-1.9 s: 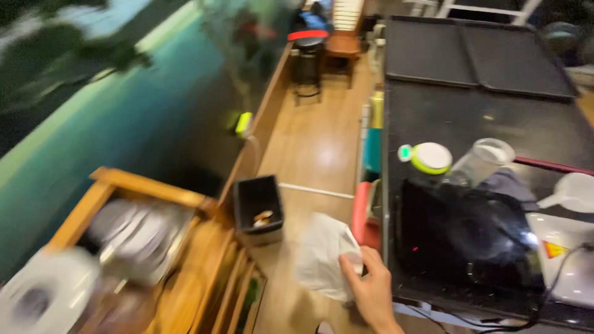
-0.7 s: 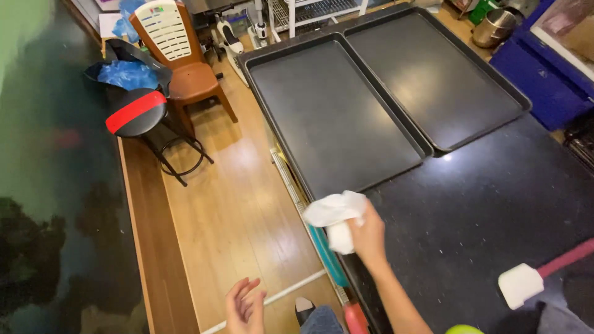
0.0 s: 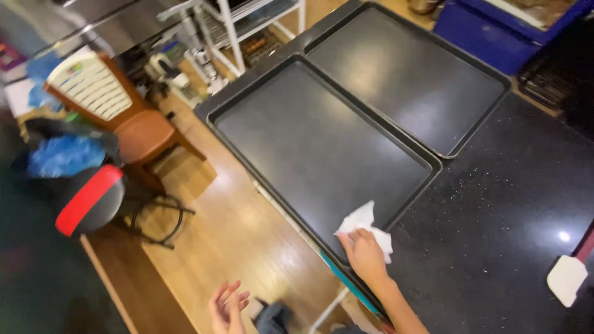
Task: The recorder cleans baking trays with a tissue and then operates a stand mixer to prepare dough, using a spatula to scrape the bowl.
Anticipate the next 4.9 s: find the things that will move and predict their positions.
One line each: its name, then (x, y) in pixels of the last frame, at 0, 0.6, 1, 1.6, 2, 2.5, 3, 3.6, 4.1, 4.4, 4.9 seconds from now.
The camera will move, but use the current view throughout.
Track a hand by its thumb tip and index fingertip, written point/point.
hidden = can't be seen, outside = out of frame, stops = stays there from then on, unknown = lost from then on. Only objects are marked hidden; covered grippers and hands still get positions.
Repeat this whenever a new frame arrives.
white tissue: (366, 229) (430, 171) (371, 124) (286, 71) (289, 112) (378, 134) (409, 173) (337, 239) (222, 112) (310, 198) (267, 122)
left hand: (234, 293)/(224, 282) (245, 109)/(245, 93) (264, 78)/(268, 67) (258, 69)/(266, 63) (259, 75)/(266, 70) (259, 77)/(267, 71) (258, 80)/(265, 76) (259, 78)/(264, 74) (257, 72)/(263, 70) stops
right hand: (346, 237)/(351, 237) (407, 176)/(420, 170) (362, 129)/(370, 125) (282, 76)/(283, 67) (275, 113)/(277, 109) (353, 134)/(374, 129) (387, 167)/(410, 169) (338, 240)/(342, 239) (215, 122)/(219, 115) (312, 195)/(313, 200) (252, 125)/(269, 118)

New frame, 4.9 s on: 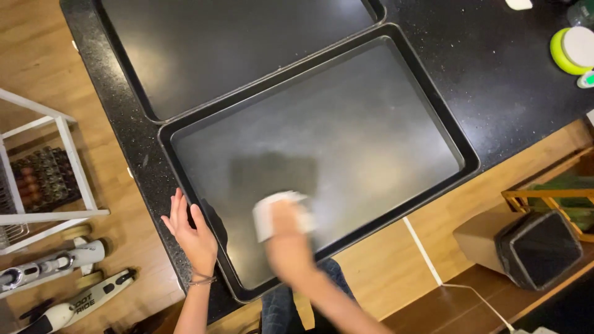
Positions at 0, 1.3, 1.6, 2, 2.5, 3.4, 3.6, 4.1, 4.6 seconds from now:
white tissue: (281, 213) (398, 134) (390, 49) (278, 100) (189, 150) (142, 232) outside outside outside
left hand: (195, 207)/(187, 193) (193, 205)/(181, 192) (195, 205)/(182, 191) (194, 205)/(181, 189) (189, 207)/(177, 191) (97, 243)/(124, 220) outside outside outside
right hand: (279, 236)/(278, 208) (381, 158)/(381, 130) (366, 55)/(382, 40) (268, 116)/(264, 94) (194, 169)/(179, 159) (137, 228)/(129, 209) outside outside outside

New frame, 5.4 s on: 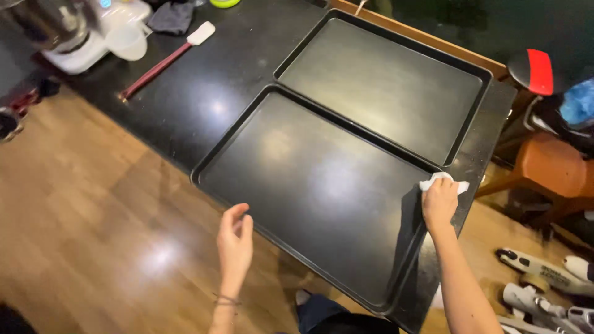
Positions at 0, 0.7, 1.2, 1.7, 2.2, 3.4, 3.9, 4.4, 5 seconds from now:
white tissue: (442, 183) (325, 118) (317, 127) (348, 172) (274, 135) (367, 201) (324, 123) (240, 111) (204, 176)
left hand: (250, 215)/(245, 203) (227, 128)/(228, 111) (222, 125)/(227, 113) (224, 126)/(230, 114) (225, 129)/(231, 116) (222, 129)/(227, 117) (223, 126)/(227, 115) (219, 126)/(226, 116) (222, 130)/(228, 119)
right hand: (432, 185)/(438, 185) (317, 118)/(318, 116) (306, 130)/(306, 132) (337, 166)/(345, 168) (265, 145)/(267, 138) (365, 198)/(361, 193) (317, 127)/(318, 118) (238, 121)/(233, 113) (201, 183)/(200, 180)

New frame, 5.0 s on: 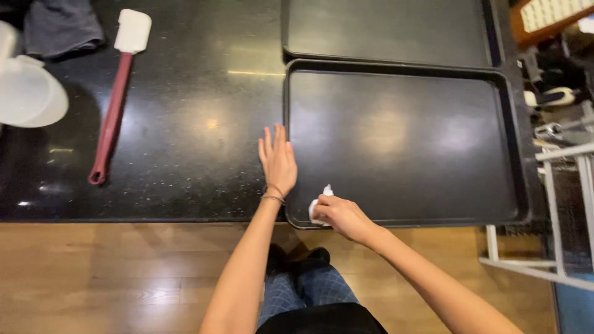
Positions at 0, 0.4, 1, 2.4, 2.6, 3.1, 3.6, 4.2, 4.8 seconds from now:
white tissue: (320, 206) (468, 210) (491, 90) (380, 208) (329, 156) (301, 109) (324, 211) (500, 163) (392, 79)
right hand: (324, 215)/(320, 213) (467, 214)/(461, 211) (479, 91)/(478, 92) (379, 212)/(380, 201) (325, 162)/(327, 152) (300, 123)/(291, 113) (334, 228)/(323, 223) (496, 177)/(499, 163) (396, 88)/(392, 80)

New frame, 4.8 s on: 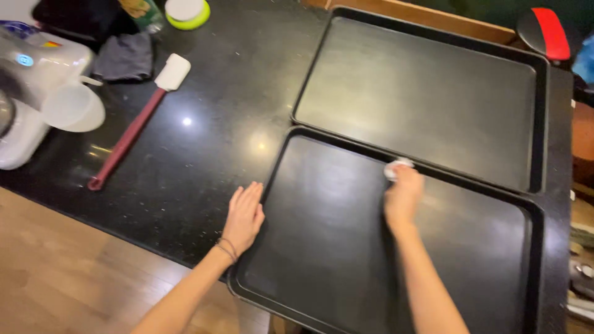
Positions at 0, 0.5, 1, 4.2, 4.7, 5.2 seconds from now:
white tissue: (397, 169) (300, 159) outside hidden hidden hidden
left hand: (259, 207)/(259, 187) (260, 214)/(257, 192) outside outside outside outside
right hand: (399, 179)/(396, 170) (308, 165)/(295, 159) outside unknown

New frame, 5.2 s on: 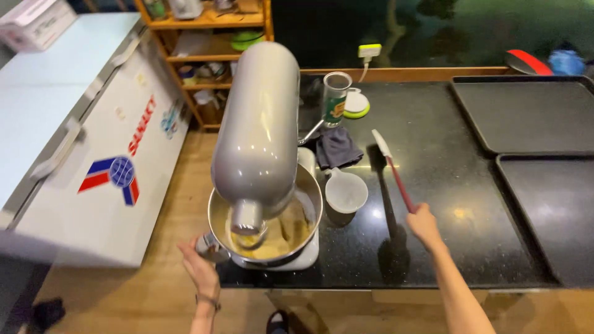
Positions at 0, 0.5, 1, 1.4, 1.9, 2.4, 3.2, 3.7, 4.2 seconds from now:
white spatula with dark red handle: (396, 176) (496, 259) (348, 307) (391, 284) (409, 201) stops
left hand: (181, 244)/(210, 235) (188, 237)/(216, 236) (195, 234)/(222, 228) (197, 235)/(223, 229) (235, 228)/(260, 207) (228, 236)/(271, 222) (195, 209)/(201, 209) (203, 212)/(220, 235) (204, 213)/(217, 235)
right hand: (411, 218)/(416, 211) (466, 264)/(450, 258) (350, 303)/(336, 311) (391, 290)/(381, 293) (388, 196)/(394, 187) (317, 147)/(315, 143) (309, 147)/(305, 149) (305, 175)/(306, 170) (305, 182)/(308, 173)

